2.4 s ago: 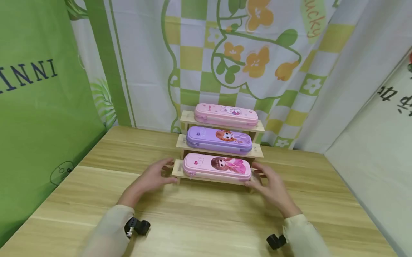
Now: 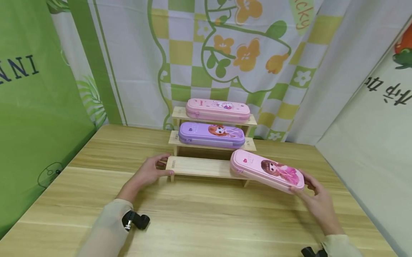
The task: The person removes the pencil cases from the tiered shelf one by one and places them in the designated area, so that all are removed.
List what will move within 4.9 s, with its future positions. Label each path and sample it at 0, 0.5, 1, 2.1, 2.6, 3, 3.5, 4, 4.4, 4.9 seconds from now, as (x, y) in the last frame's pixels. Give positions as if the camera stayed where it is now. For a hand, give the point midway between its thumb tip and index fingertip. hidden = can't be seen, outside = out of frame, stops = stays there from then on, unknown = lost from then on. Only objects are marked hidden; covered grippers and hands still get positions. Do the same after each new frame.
pink pencil case with brown-haired girl: (267, 171) (280, 174) (286, 176) (279, 171) (273, 172) (267, 172) (260, 169) stops
right hand: (296, 177) (309, 182) (315, 187) (300, 182) (287, 184) (278, 184) (268, 183) (265, 183) (271, 169) (251, 142)

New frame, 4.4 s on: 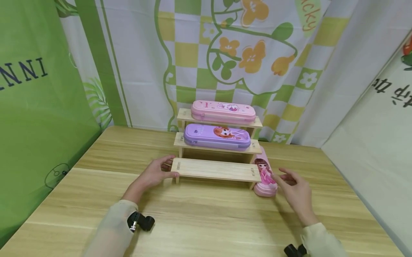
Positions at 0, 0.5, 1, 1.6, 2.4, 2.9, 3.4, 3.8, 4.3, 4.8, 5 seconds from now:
purple pencil case with red-haired girl: (218, 136) (218, 136) (217, 136) (217, 136) (235, 139) (252, 142) (266, 145) (278, 149) (292, 153) (303, 158) (304, 162)
right hand: (277, 171) (256, 144) (244, 136) (243, 137) (260, 139) (277, 143) (293, 148) (304, 153) (320, 159) (329, 166) (330, 169)

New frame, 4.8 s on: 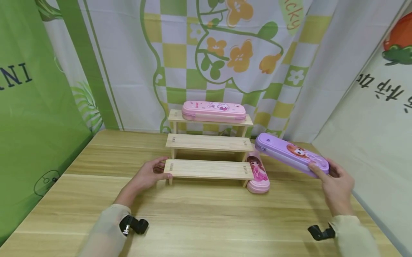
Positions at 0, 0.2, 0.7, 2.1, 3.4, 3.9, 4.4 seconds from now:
purple pencil case with red-haired girl: (292, 154) (293, 157) (291, 162) (278, 171) (270, 171) stops
right hand: (318, 161) (319, 164) (314, 169) (289, 183) (263, 128) (244, 110) (240, 110)

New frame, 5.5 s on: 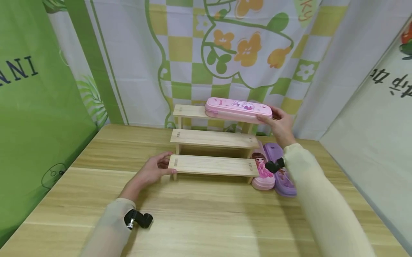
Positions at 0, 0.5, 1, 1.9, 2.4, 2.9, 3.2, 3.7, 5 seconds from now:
pink pencil case with unicorn print: (239, 110) (248, 112) (262, 115) (301, 126) (313, 143) (318, 159) (315, 163) (311, 166) (304, 167)
right hand: (264, 110) (275, 113) (290, 117) (329, 133) (339, 152) (344, 168) (339, 171) (330, 175) (314, 182)

